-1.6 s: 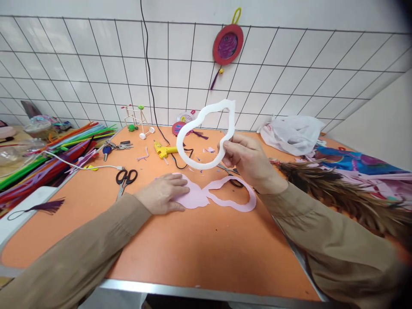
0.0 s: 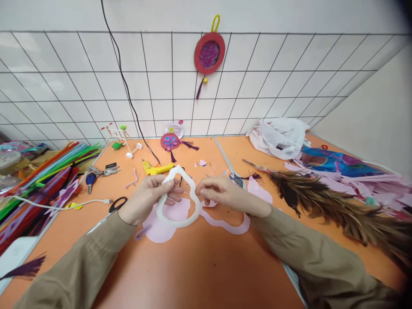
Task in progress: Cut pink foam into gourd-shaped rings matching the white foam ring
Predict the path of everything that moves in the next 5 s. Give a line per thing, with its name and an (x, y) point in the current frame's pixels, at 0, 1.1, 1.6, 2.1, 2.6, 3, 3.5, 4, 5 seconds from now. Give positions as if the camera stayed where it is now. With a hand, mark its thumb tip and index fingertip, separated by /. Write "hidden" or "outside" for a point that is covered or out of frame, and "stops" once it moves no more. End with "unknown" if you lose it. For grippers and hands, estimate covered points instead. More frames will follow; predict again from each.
white foam gourd-shaped ring: (178, 198) (174, 182) (177, 193) (180, 193) (179, 195) (191, 214) (199, 227) stops
pink foam gourd-shaped ring: (225, 215) (215, 186) (199, 194) (189, 194) (185, 185) (196, 171) (178, 184) (186, 190) (176, 190)
left hand: (178, 181)/(180, 184) (170, 164)/(173, 174) (173, 167)/(180, 182) (175, 171)/(178, 178) (172, 170)/(174, 175) (187, 195)/(188, 203) (179, 178)/(188, 177) (174, 177)/(187, 195) (170, 169)/(171, 178)
right hand: (199, 192)/(203, 198) (188, 184)/(194, 187) (177, 182)/(181, 186) (178, 188)/(176, 193) (191, 175)/(194, 179) (207, 165)/(207, 166) (191, 190)/(181, 190) (195, 172)/(187, 171) (186, 193)/(184, 198)

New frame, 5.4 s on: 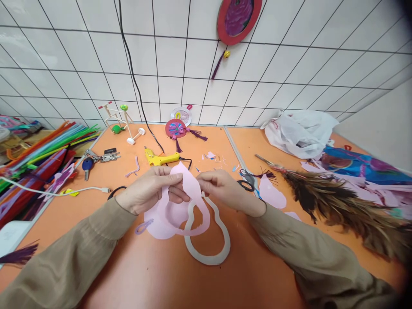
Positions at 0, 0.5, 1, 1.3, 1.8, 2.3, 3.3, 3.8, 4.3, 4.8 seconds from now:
white foam gourd-shaped ring: (207, 230) (207, 230) (205, 228) (206, 229) (199, 223) (192, 215) (185, 211) (186, 201) (183, 196) (187, 199)
pink foam gourd-shaped ring: (186, 202) (186, 200) (185, 203) (192, 230) (184, 217) (182, 214) (186, 215) (187, 206) (184, 199) (189, 202)
left hand: (188, 175)/(188, 187) (193, 181)/(191, 189) (186, 174)/(183, 183) (202, 199)/(201, 206) (190, 187)/(189, 188) (189, 180)/(185, 196) (189, 176)/(183, 194) (183, 171)/(177, 189) (178, 168)/(174, 188) (182, 168)/(177, 189)
right hand: (195, 184)/(198, 197) (191, 188)/(201, 197) (205, 200)/(204, 196) (203, 197)/(200, 192) (198, 195)/(197, 195) (193, 187)/(192, 187) (190, 198)/(181, 183) (190, 184)/(194, 186) (192, 201)/(210, 201) (193, 197)/(213, 201)

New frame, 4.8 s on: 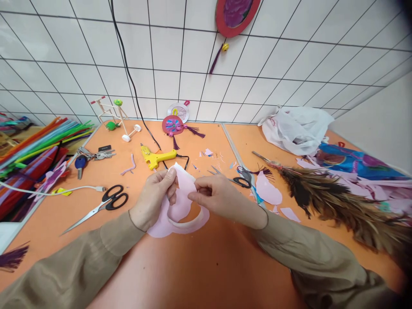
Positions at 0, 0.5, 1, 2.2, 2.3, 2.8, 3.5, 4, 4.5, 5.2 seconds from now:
white foam gourd-shaped ring: (183, 197) (184, 193) (185, 193) (189, 201) (189, 202) (188, 204) (186, 206) (187, 211) (187, 203) (185, 205)
pink foam gourd-shaped ring: (185, 201) (187, 196) (187, 197) (190, 203) (190, 204) (188, 206) (186, 208) (188, 213) (187, 204) (185, 205)
left hand: (178, 166)/(174, 188) (168, 161)/(180, 181) (175, 165)/(177, 183) (177, 167)/(181, 193) (179, 169)/(180, 194) (180, 171)/(177, 194) (179, 171)/(176, 193) (180, 166)/(178, 193) (181, 172)/(178, 185) (180, 170)/(176, 190)
right hand: (190, 195)/(210, 199) (192, 185)/(210, 193) (191, 184)/(205, 194) (195, 179)/(210, 190) (195, 180)/(208, 191) (194, 182)/(205, 195) (194, 183)/(198, 195) (193, 184)/(195, 192) (194, 180)/(199, 188) (194, 182)/(198, 191)

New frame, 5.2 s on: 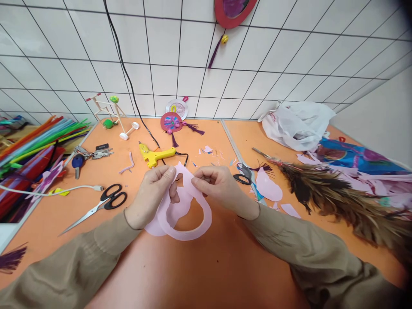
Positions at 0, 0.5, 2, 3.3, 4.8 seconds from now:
white foam gourd-shaped ring: (184, 203) (183, 203) (200, 162) (221, 207) (210, 210)
pink foam gourd-shaped ring: (185, 204) (184, 204) (200, 166) (219, 209) (209, 208)
left hand: (178, 168)/(175, 189) (177, 168)/(173, 189) (189, 175)/(191, 183) (195, 198)/(197, 212) (193, 186)/(188, 198)
right hand: (193, 180)/(198, 189) (192, 182)/(195, 190) (192, 184)/(183, 176) (208, 177)/(200, 181) (201, 174)/(204, 186)

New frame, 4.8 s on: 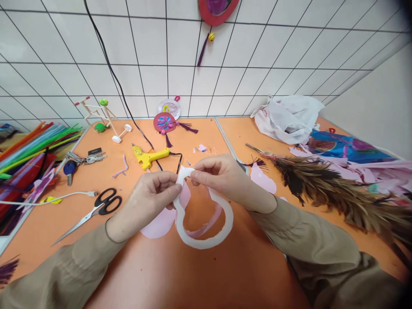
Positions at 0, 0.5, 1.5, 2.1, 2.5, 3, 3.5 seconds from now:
white foam gourd-shaped ring: (202, 209) (198, 209) (197, 203) (198, 206) (196, 196) (194, 195) (198, 205)
pink foam gourd-shaped ring: (201, 208) (197, 208) (196, 202) (196, 202) (195, 196) (194, 197) (197, 204)
left hand: (184, 187)/(180, 199) (183, 183)/(177, 198) (185, 187)/(183, 196) (184, 182)/(184, 197) (185, 184)/(189, 190) (183, 184)/(187, 185) (186, 187)/(181, 189)
right hand: (192, 174)/(196, 186) (189, 176)/(194, 186) (190, 172)/(192, 182) (186, 173)/(193, 185) (189, 175)/(189, 184) stops

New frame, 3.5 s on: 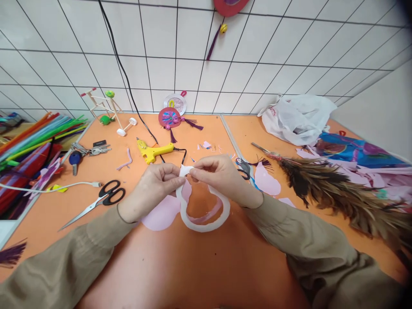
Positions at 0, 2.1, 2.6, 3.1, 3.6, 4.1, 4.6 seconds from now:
white foam gourd-shaped ring: (202, 200) (213, 165) (232, 182) (213, 177) (199, 165) stops
pink foam gourd-shaped ring: (201, 198) (208, 170) (222, 183) (207, 178) (197, 169) stops
large black-handled scissors: (99, 201) hidden hidden hidden (203, 188) stops
left hand: (190, 182)/(185, 183) (161, 157)/(158, 153) (167, 166)/(166, 162) (172, 163)/(173, 163) stops
right hand: (191, 172)/(193, 180) (78, 175)/(95, 196) unknown

